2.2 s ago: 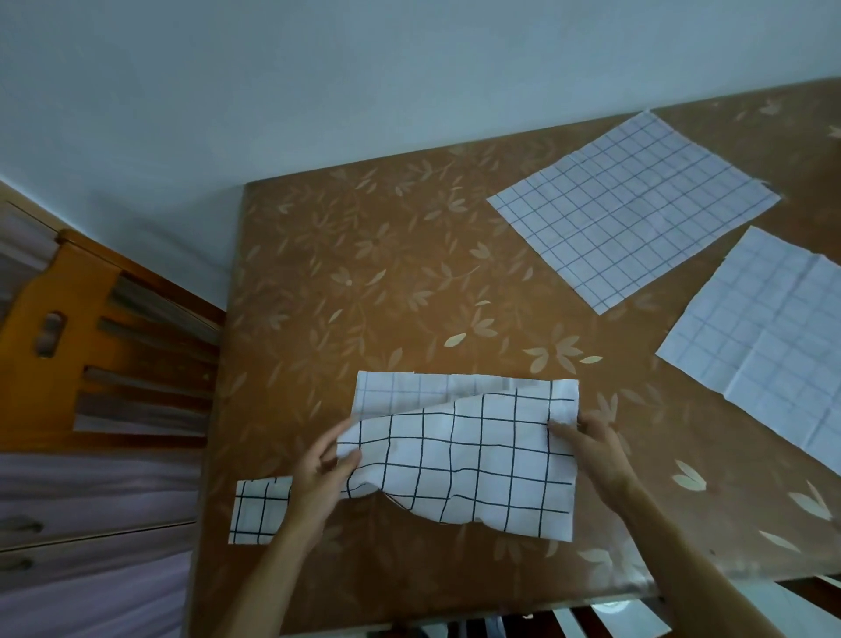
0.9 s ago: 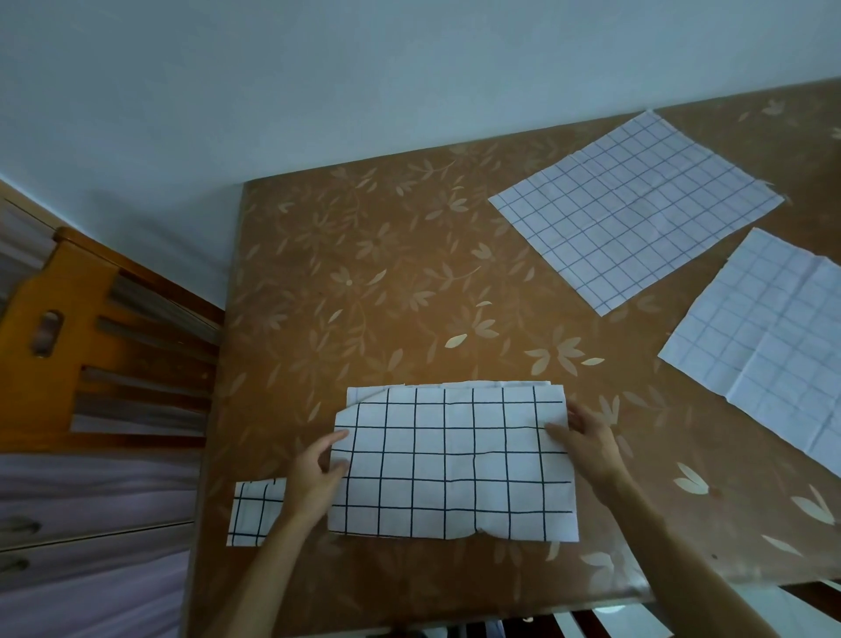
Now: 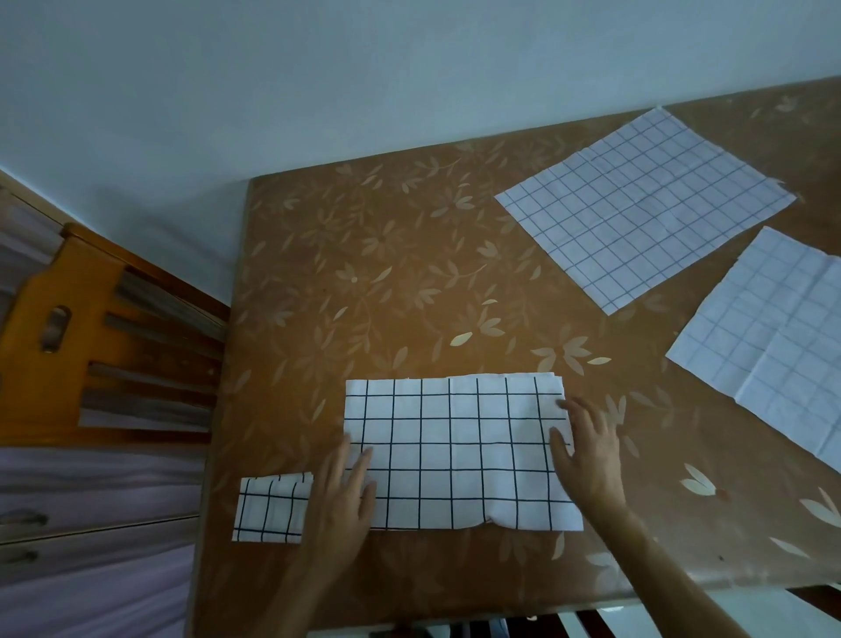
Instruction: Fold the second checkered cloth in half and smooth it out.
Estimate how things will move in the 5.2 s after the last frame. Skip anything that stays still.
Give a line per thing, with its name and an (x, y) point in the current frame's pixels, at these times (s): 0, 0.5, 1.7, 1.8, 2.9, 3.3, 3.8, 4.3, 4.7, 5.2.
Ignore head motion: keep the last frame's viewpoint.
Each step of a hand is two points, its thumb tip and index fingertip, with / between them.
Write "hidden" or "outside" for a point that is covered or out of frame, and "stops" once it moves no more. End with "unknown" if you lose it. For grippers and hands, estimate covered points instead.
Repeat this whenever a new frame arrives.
white checkered cloth: (460, 453) (459, 451) (448, 469) (451, 478) (421, 515) (418, 511) (415, 514) (417, 512) (415, 504) (415, 504)
left hand: (374, 479)/(369, 447) (421, 531)/(427, 490) (431, 544)/(476, 499) (418, 557)/(469, 514) (364, 579)/(362, 572) (363, 577)/(359, 568) (363, 576)/(358, 577) (376, 559)/(376, 540) (428, 562)/(419, 513) (412, 568)/(384, 510)
right hand: (556, 432)/(558, 407) (501, 517)/(496, 474) (504, 558)/(513, 560) (512, 579)/(508, 554) (490, 507)/(488, 481) (497, 516)/(499, 487) (491, 510)/(504, 490) (494, 500)/(508, 493) (466, 507)/(458, 485) (456, 506)/(452, 459)

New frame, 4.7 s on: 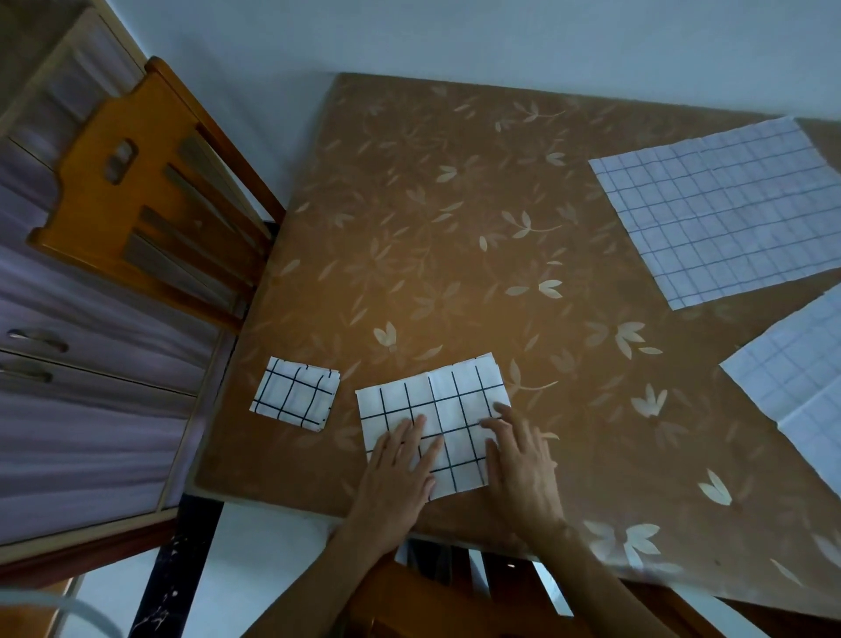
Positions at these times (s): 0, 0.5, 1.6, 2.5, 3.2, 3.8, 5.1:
white checkered cloth: (436, 426) (436, 426) (434, 424) (430, 410) (452, 423) (434, 436) (418, 427)
left hand: (431, 484)/(434, 439) (417, 484)/(402, 425) (459, 484)/(459, 440) (412, 386)/(418, 368) (375, 391)/(397, 396) (374, 384)/(390, 379) (392, 459)/(405, 413)
right hand: (490, 442)/(485, 422) (472, 442)/(478, 400) (472, 481)/(470, 464) (484, 425)/(476, 411) (519, 417)/(490, 409) (490, 422)/(496, 402) (448, 424)/(443, 392)

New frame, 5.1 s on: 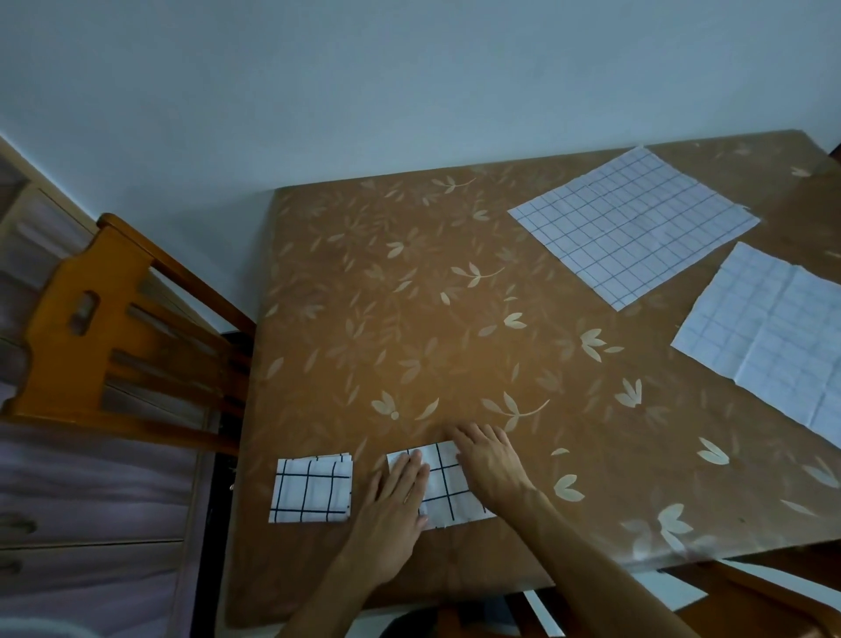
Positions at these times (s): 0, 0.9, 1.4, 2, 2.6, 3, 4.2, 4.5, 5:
white checkered cloth: (440, 484) (445, 488) (449, 490) (446, 512) (441, 499) (439, 488) stops
left hand: (425, 525)/(424, 474) (417, 486)/(424, 482) (415, 493)/(421, 483) (420, 492)/(422, 474) (413, 473)/(409, 463) (426, 528)/(435, 470) (429, 515)/(419, 469) (431, 511)/(421, 468) (434, 507)/(427, 456)
right hand: (467, 472)/(453, 442) (475, 481)/(472, 484) (484, 484)/(470, 477) (478, 491)/(472, 470) (471, 464)/(475, 478) (467, 474)/(466, 441) (445, 509)/(463, 489) (435, 505)/(442, 462) (452, 502)/(460, 468)

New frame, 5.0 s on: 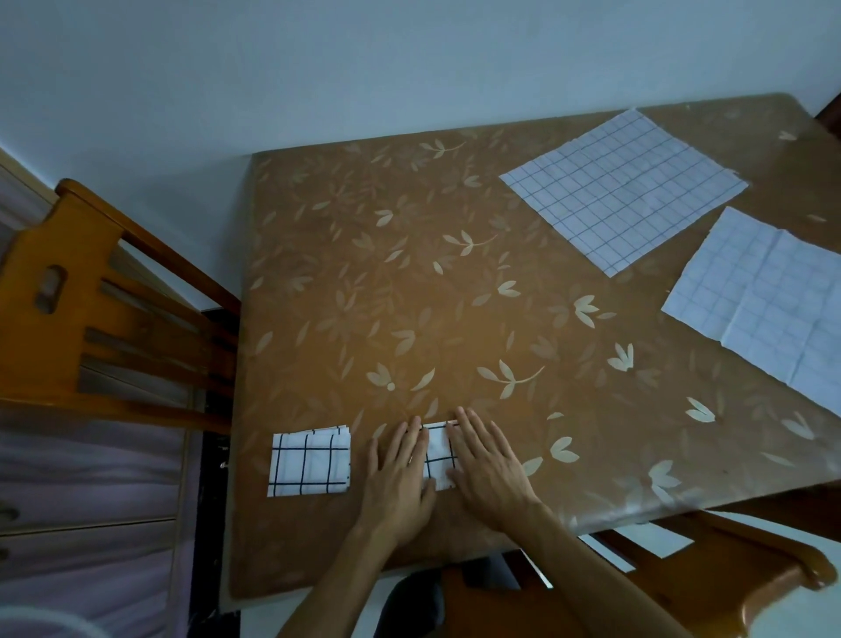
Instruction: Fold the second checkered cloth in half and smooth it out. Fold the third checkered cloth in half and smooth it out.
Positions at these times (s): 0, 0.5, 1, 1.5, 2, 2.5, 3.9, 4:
white checkered cloth: (771, 303) (771, 303) (771, 303) (771, 303) (771, 303) (771, 303) (793, 364) (774, 373)
left hand: (434, 474)/(425, 425) (439, 457)/(454, 449) (611, 496)/(621, 496) (828, 535)/(835, 535) outside outside (818, 430)/(806, 427) (771, 434)/(765, 433)
right hand: (452, 469)/(458, 435) (520, 452)/(519, 446) (728, 518)/(695, 500) outside outside outside outside/(823, 431) (814, 464)/(793, 429)

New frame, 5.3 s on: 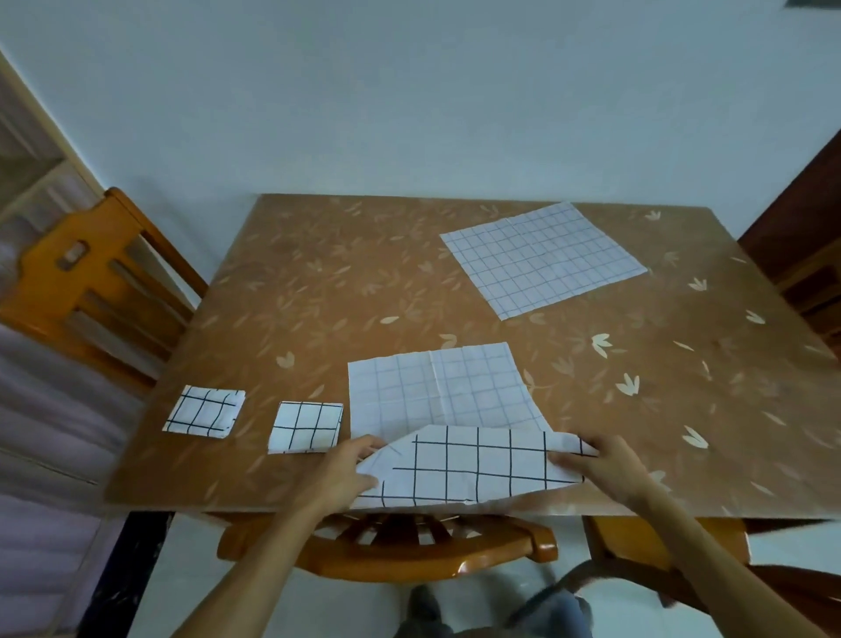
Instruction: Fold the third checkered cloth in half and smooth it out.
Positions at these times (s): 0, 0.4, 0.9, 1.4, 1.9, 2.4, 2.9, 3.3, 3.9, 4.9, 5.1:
white checkered cloth: (449, 434) (461, 420) (449, 400) (442, 401) (442, 401) (450, 406) (457, 397) (476, 386) (475, 413) (478, 392) (483, 391)
left hand: (376, 484)/(390, 452) (374, 425)/(378, 414) (376, 384)/(367, 374) (407, 416)/(402, 409) (413, 437)/(399, 404) (434, 440)/(431, 409) (461, 441)/(480, 407) (464, 399)/(458, 390) (427, 401)/(425, 405) (411, 363)/(413, 360) (410, 347)/(415, 358)
right hand: (551, 453)/(553, 454) (565, 465)/(568, 432) (524, 390)/(527, 372) (505, 400)/(505, 374) (493, 432)/(500, 403) (528, 437)/(535, 426) (512, 401)/(532, 376) (537, 402)/(554, 387) (523, 402)/(541, 371) (545, 377)/(550, 377) (554, 357)/(565, 376)

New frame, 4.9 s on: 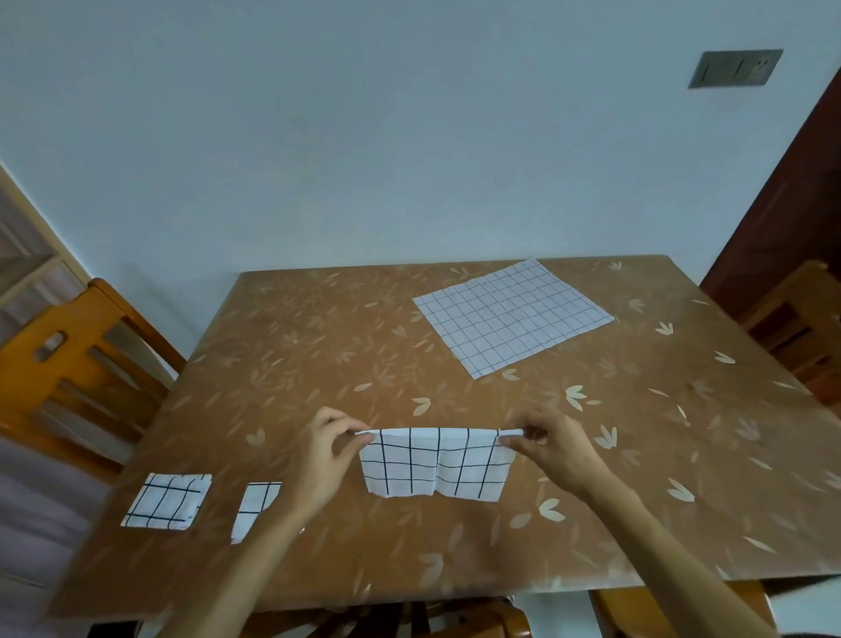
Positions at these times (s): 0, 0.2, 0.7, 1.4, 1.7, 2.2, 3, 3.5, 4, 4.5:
white checkered cloth: (436, 462) (438, 460) (443, 487) (440, 501) (439, 504) (439, 504) (438, 472) (440, 517) (434, 518) (447, 517)
left hand: (368, 436)/(369, 432) (363, 420)/(369, 431) (383, 454)/(384, 441) (379, 472)/(368, 455) (423, 493)/(422, 471) (418, 510)/(408, 474) (412, 486)/(395, 471) (396, 517)/(389, 500) (388, 514)/(384, 504) (417, 503)/(420, 502)
right hand: (503, 440)/(509, 439) (507, 419)/(522, 438) (490, 445)/(492, 434) (488, 456)/(491, 441) (446, 504)/(437, 467) (467, 469)/(464, 446) (482, 464)/(478, 455) (488, 502)/(482, 515) (479, 498)/(484, 462) (481, 471)/(476, 429)

